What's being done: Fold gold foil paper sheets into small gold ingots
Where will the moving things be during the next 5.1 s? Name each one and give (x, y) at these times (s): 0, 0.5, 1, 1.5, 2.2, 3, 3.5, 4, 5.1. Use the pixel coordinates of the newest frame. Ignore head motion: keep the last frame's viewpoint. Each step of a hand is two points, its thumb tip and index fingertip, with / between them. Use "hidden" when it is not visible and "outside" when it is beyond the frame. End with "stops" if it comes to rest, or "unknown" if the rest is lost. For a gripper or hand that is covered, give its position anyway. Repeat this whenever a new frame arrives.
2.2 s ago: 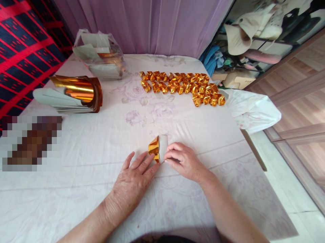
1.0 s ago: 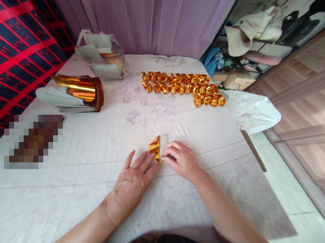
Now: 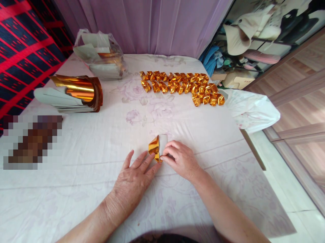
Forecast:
left hand: (151, 174)/(160, 164) (151, 172)/(160, 162) (151, 172)/(160, 163) (151, 172)/(159, 163) (151, 171)/(160, 163) (151, 172)/(160, 162) (152, 171)/(160, 163) (151, 171)/(160, 163) (148, 162)/(153, 156)
right hand: (161, 155)/(164, 157) (161, 155)/(164, 157) (161, 155)/(164, 156) (160, 154)/(164, 156) (161, 154)/(163, 155) (160, 156)/(162, 154) (165, 152)/(167, 152) (165, 153)/(166, 152) (175, 145)/(167, 134)

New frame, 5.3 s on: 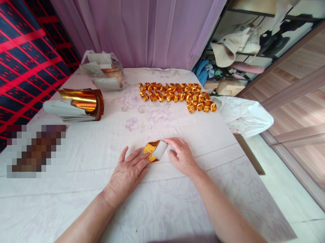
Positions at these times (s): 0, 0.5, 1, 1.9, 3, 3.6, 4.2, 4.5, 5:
left hand: (147, 166)/(151, 160) (148, 165)/(149, 159) (148, 166)/(151, 159) (153, 174)/(159, 162) stops
right hand: (172, 151)/(162, 141) (169, 153)/(161, 153) (160, 160)/(156, 160) (163, 157)/(159, 158) (163, 154)/(160, 156) (161, 159)/(157, 160) (160, 157)/(160, 158) (163, 155)/(161, 156) (165, 160)/(158, 157)

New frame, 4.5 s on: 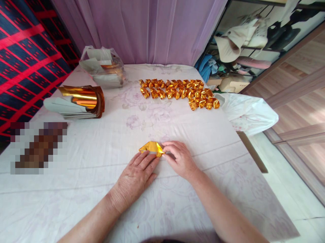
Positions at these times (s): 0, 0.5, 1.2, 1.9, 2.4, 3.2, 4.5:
right hand: (164, 153)/(163, 153) (167, 158)/(159, 155) (168, 159)/(159, 156) (168, 160)/(159, 158) (168, 163)/(158, 158) (170, 163)/(162, 159) (162, 160)/(157, 156)

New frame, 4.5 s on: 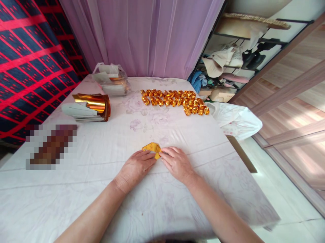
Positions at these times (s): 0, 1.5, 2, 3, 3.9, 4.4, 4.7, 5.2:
left hand: (154, 164)/(156, 162) (146, 154)/(148, 151) (150, 155)/(148, 153) (149, 150)/(145, 154) (150, 150)/(145, 154) (151, 150)/(153, 147) stops
right hand: (162, 158)/(158, 155) (159, 158)/(157, 154) (158, 159)/(156, 153) (164, 150)/(161, 150) (166, 149)/(164, 151) (165, 151)/(160, 147) (166, 152)/(160, 146) (161, 156)/(159, 147)

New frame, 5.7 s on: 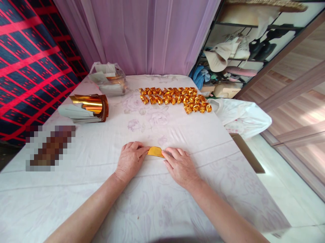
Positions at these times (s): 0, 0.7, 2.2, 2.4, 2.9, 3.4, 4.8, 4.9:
folded gold foil paper sheet: (155, 152) (157, 152) (158, 151) (159, 150) (157, 148) (155, 144) (153, 128) (152, 128)
left hand: (147, 151)/(150, 148) (152, 159)/(155, 149) (153, 155)/(153, 150) (151, 154)/(151, 152) (149, 152)/(148, 153) (146, 144)/(143, 147) (144, 128)/(144, 128) (144, 129)/(144, 129)
right hand: (165, 161)/(161, 153) (165, 159)/(161, 152) (168, 156)/(165, 155) (168, 156)/(166, 155) (164, 151)/(163, 149) (163, 142)/(163, 144) (161, 130)/(160, 132) (161, 130)/(159, 132)

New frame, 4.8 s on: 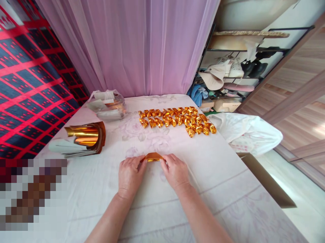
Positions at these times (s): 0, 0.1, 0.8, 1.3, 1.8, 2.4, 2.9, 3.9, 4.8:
left hand: (144, 159)/(144, 158) (144, 160)/(144, 158) (144, 160)/(145, 162) (144, 161)/(145, 163) stops
right hand: (163, 159)/(162, 161) (163, 159)/(162, 162) (162, 161)/(161, 166) (162, 161)/(162, 169) (162, 161)/(162, 169) (162, 161)/(162, 168) (162, 162)/(162, 169) (162, 162)/(161, 163) (162, 162)/(161, 166)

